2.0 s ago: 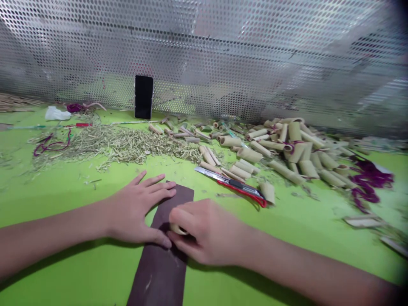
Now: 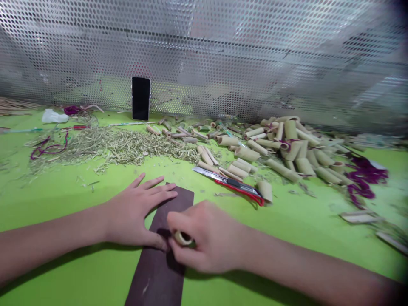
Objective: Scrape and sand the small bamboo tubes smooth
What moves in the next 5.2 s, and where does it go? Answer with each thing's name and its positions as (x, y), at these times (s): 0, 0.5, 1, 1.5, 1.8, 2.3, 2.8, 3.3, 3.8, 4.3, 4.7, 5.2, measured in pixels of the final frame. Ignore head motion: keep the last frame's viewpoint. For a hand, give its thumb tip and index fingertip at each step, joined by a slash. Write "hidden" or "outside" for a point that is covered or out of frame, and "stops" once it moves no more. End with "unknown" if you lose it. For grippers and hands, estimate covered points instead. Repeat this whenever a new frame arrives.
short pale bamboo tube: (182, 237) (181, 213) (185, 199) (187, 199) (186, 197) (184, 206) (178, 233) (180, 224) (187, 193) (184, 204) (187, 199) (185, 196)
right hand: (173, 222)/(178, 223) (175, 216)/(180, 218) (174, 215)/(178, 214) (175, 214)/(179, 213) (175, 218)/(178, 216) (178, 216)/(181, 213) (174, 223)/(179, 216) (176, 219)/(180, 214) (177, 211)/(182, 207) stops

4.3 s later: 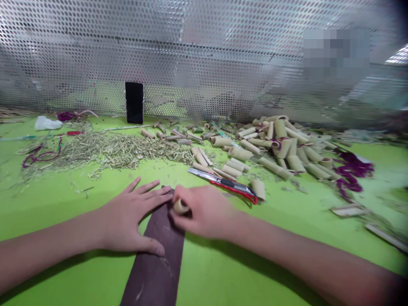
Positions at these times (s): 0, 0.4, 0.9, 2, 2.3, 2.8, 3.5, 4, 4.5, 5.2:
short pale bamboo tube: (180, 207) (182, 202) (181, 199) (172, 215) (175, 206) (168, 218) (166, 223) (166, 223) (166, 223) (172, 214)
left hand: (170, 257)/(173, 193) (171, 256)/(174, 194) (169, 256)/(173, 192) (162, 216)/(175, 210) (162, 212)/(167, 211) (160, 209)/(170, 205) (162, 209)/(163, 211) (162, 208)/(162, 211) (160, 207)/(160, 209) (157, 208)/(165, 200)
right hand: (173, 218)/(178, 213) (173, 218)/(178, 214) (173, 215)/(179, 213) (174, 191)/(175, 212) (168, 210)/(169, 205) (161, 231)/(166, 221) (157, 239)/(165, 227) (157, 239)/(163, 227) (156, 240)/(165, 227) (160, 231)/(161, 212)

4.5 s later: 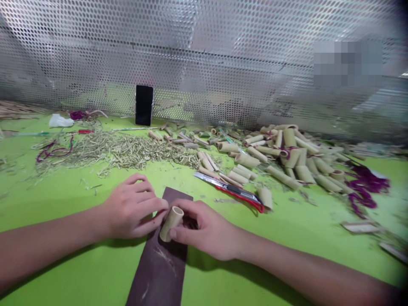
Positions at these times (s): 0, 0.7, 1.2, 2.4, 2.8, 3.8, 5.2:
short pale bamboo tube: (171, 224) (178, 216) (179, 212) (184, 214) (185, 217) (182, 218) (181, 216)
left hand: (166, 208)/(166, 210) (163, 209)/(172, 201) (167, 212)/(169, 207) (166, 210)/(170, 212) (164, 217)/(166, 218) (163, 203)/(164, 207) (154, 182)/(152, 187)
right hand: (162, 240)/(170, 228) (166, 232)/(167, 214) (168, 217)/(166, 211) (167, 222)/(176, 218) (167, 225)/(178, 222) (166, 224)/(175, 226) (167, 223)/(171, 218)

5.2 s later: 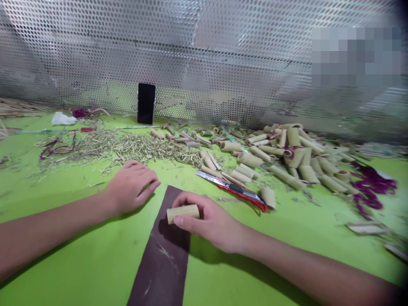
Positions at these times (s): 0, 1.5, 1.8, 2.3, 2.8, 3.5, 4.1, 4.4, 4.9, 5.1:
short pale bamboo tube: (183, 214) (183, 221) (184, 221) (184, 221) (184, 219) (184, 221) stops
left hand: (156, 180)/(154, 185) (168, 221)/(176, 219) (165, 218)/(177, 218) (165, 215)/(174, 217) (166, 217)/(173, 218) (161, 219)/(167, 221) (162, 217)/(166, 217) (165, 220)/(167, 219) (164, 222)/(166, 222) (164, 225)/(166, 223)
right hand: (170, 221)/(173, 216) (171, 230)/(178, 225) (171, 229)/(177, 225) (170, 229)/(177, 225) (170, 227)/(177, 223) (171, 227)/(176, 222) (171, 227)/(176, 222) (171, 227)/(176, 222) (170, 230)/(176, 222) (169, 233)/(176, 223)

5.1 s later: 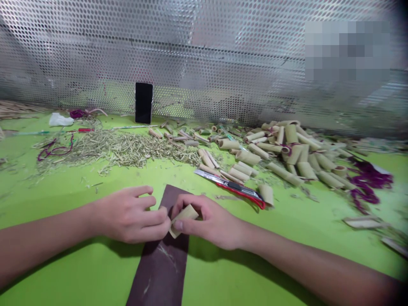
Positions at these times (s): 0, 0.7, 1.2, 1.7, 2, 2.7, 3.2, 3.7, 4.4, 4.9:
short pale bamboo tube: (183, 221) (184, 221) (183, 221) (179, 206) (177, 203) (176, 210) (176, 197) (171, 216) (167, 222) (162, 250)
left hand: (163, 224)/(165, 222) (165, 225)/(166, 224) (164, 220)/(166, 222) (169, 209)/(171, 200) (168, 208)/(169, 199) (171, 222)/(174, 190) (172, 239)/(177, 188) (166, 243)/(175, 188) (162, 252)/(176, 189) (159, 250)/(177, 190)
right hand: (168, 232)/(175, 222) (168, 234)/(175, 222) (168, 230)/(175, 222) (173, 212)/(167, 200) (178, 199)/(168, 202) (175, 210)/(167, 205) (176, 213)/(175, 213) (172, 223)/(173, 221) (173, 222)/(167, 220) (170, 237)/(165, 230)

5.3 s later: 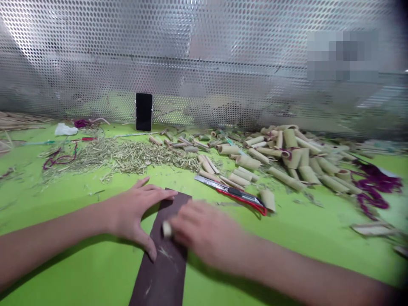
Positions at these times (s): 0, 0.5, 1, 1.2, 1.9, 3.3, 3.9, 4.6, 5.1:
short pale bamboo tube: (169, 229) (165, 248) (174, 208) (174, 208) (170, 221) (171, 223) (167, 248) (167, 237) (169, 229)
right hand: (173, 238)/(169, 235) (173, 241)/(166, 236) (178, 216)/(173, 212) (178, 217)/(172, 214) (175, 227)/(171, 223) (177, 230)/(171, 225) (176, 236)/(169, 229) (178, 234)/(169, 227) (181, 232)/(169, 224)

